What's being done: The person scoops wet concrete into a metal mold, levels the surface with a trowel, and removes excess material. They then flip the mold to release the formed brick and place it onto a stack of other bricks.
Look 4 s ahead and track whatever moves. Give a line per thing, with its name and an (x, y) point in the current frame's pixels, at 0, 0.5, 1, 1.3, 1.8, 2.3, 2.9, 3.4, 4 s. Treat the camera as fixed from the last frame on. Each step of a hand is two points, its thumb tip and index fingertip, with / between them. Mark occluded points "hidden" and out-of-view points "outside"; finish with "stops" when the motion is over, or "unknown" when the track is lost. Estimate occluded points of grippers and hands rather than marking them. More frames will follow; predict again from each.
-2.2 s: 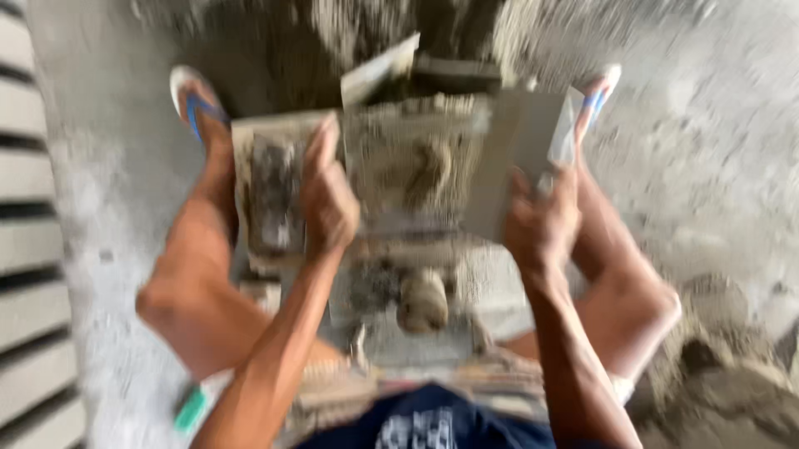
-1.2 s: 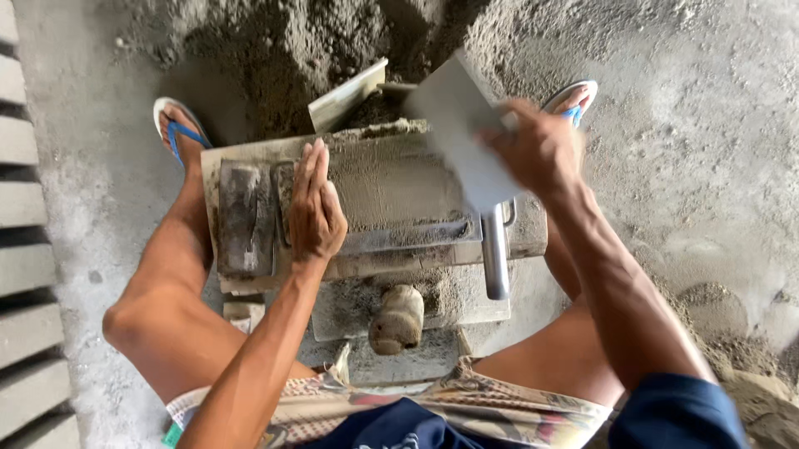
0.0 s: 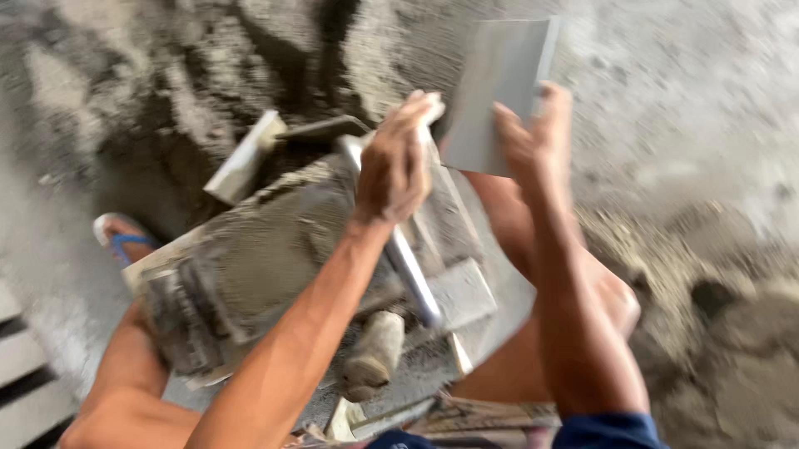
flat gray metal trowel plate: (502, 97) (749, 342) (703, 347) stops
steel pipe: (397, 243) (397, 243) (397, 243) (397, 243) (397, 243) (412, 221) (386, 238) (401, 253) (284, 337)
press lid with block handle: (185, 318) (185, 318) (185, 318) (185, 318) (181, 308) (231, 271) (312, 251) (310, 250) (288, 276)
left hand: (425, 143)/(443, 118) (756, 342)/(779, 325) (601, 268)/(606, 258) (299, 274)/(308, 254) (191, 308)/(159, 329) (223, 312)/(188, 288) (329, 284)/(297, 253) (335, 281)/(304, 229) (288, 328)/(239, 261)
right hand: (500, 119)/(531, 101) outside (672, 275)/(663, 256) (311, 281)/(307, 258) (283, 290)/(277, 263) (428, 223)/(429, 236) (405, 251)/(415, 241) (403, 258)/(415, 228) (227, 323)/(270, 337)

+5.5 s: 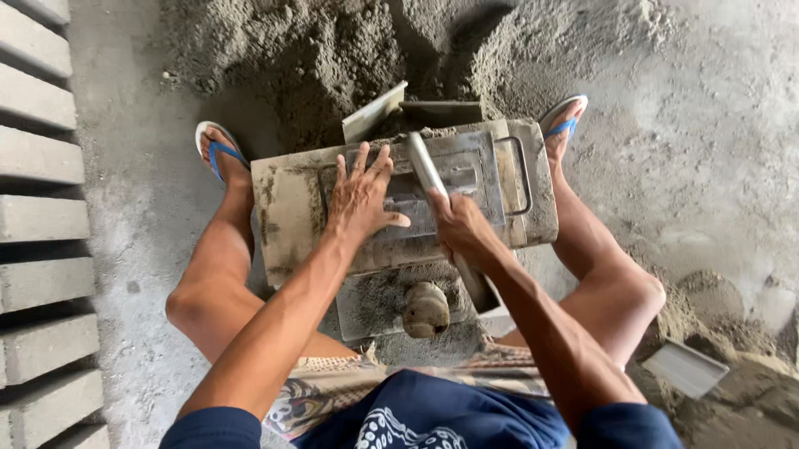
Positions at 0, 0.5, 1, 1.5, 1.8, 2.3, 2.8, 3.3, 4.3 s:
steel pipe: (449, 218) (470, 135) (454, 179) (456, 222) (451, 215) (445, 229) (474, 232) (527, 189) (527, 176)
press lid with block handle: (409, 190) (408, 187) (405, 196) (413, 189) (406, 203) (409, 191) (419, 190) (419, 190) (400, 128)
metal brick mold with handles: (418, 191) (418, 191) (418, 191) (418, 191) (418, 191) (418, 191) (418, 191) (419, 205) (403, 144)
left hand: (408, 234)/(388, 171) (407, 236)/(386, 172) (411, 238)/(386, 176) (410, 237)/(384, 175) (407, 239)/(383, 175) (405, 238)/(382, 175) (406, 213)/(377, 169) (320, 169)/(324, 193) (304, 127)/(305, 135)
right hand: (431, 198)/(434, 223) (458, 170)/(459, 177) (445, 207)/(449, 217) (448, 208)/(447, 233) (442, 202)/(447, 227) (437, 223)/(439, 244) (483, 214)/(468, 236) (552, 202)/(552, 203) (484, 86)/(477, 97)

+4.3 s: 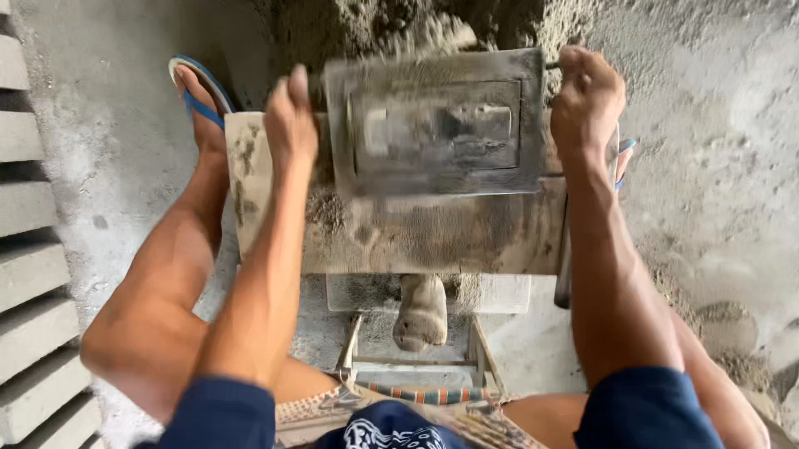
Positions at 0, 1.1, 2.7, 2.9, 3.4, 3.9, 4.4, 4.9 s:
press lid with block handle: (437, 127) (433, 374) (437, 368) (437, 368) (445, 357) (435, 323) (294, 177) (291, 164)
metal brick mold with handles: (434, 125) (429, 292) (414, 300) stops
left hand: (303, 95)/(305, 94) (345, 279)/(349, 297) (165, 151)/(164, 135) (290, 211)/(304, 194) (453, 425)/(448, 370) (448, 399)/(441, 348) (308, 218)/(268, 202) (317, 268)/(318, 266)
right hand: (570, 75)/(554, 88) (526, 294)/(522, 293) (332, 83)/(326, 82) (360, 210)/(351, 176) (514, 432)/(528, 390) (510, 445)/(524, 403) (307, 191)/(282, 147) (465, 306)/(448, 282)

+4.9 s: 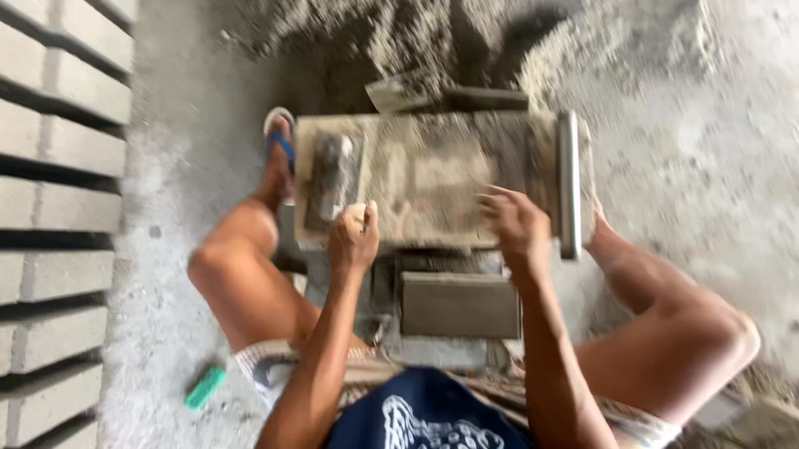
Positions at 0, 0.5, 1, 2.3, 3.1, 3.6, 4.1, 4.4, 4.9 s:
formed concrete brick: (459, 304) (460, 307) (389, 137) hidden hidden outside outside outside outside
left hand: (371, 209)/(367, 220) (392, 253)/(401, 265) (242, 121)/(302, 133) unknown
right hand: (493, 210)/(478, 197) (511, 273)/(511, 280) (465, 46)/(447, 85) unknown

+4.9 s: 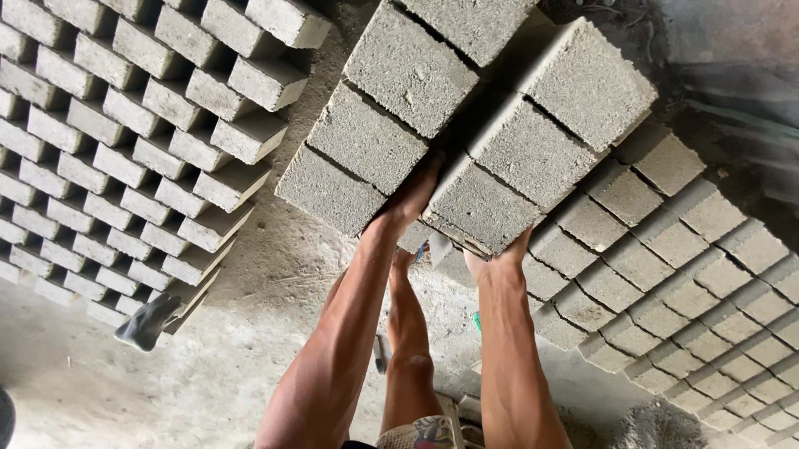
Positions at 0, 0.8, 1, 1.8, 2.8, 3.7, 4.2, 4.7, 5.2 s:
metal brick mold with handles: outside outside outside outside outside outside outside outside (455, 443)
left hand: (450, 155)/(447, 151) (377, 446)/(395, 409) outside outside outside outside outside outside (484, 444)/(486, 427)
right hand: (507, 206)/(490, 194) outside/(469, 431) outside outside outside outside outside outside outside

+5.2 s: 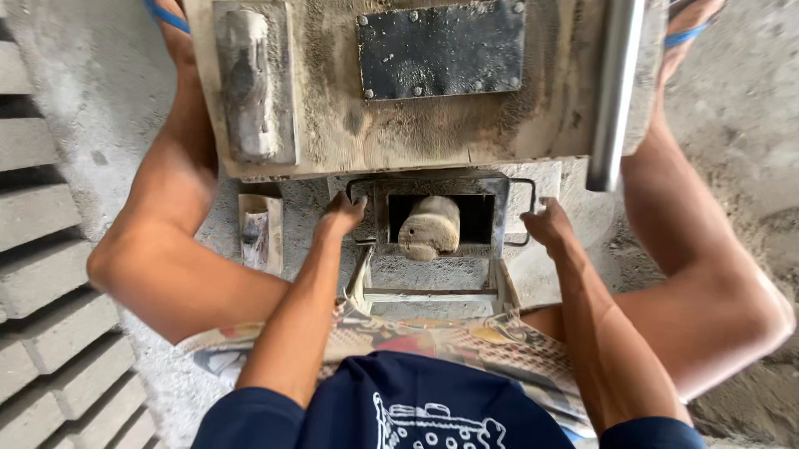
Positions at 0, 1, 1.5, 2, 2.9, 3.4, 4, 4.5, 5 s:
metal brick mold with handles: (441, 218) (451, 64) stops
darker metal scoop plate: outside outside outside outside outside outside outside outside (487, 27)
left hand: (367, 211)/(351, 210) (268, 32)/(289, 50) outside outside outside outside outside outside outside
right hand: (523, 227)/(536, 210) outside/(601, 57) outside outside outside outside outside outside outside

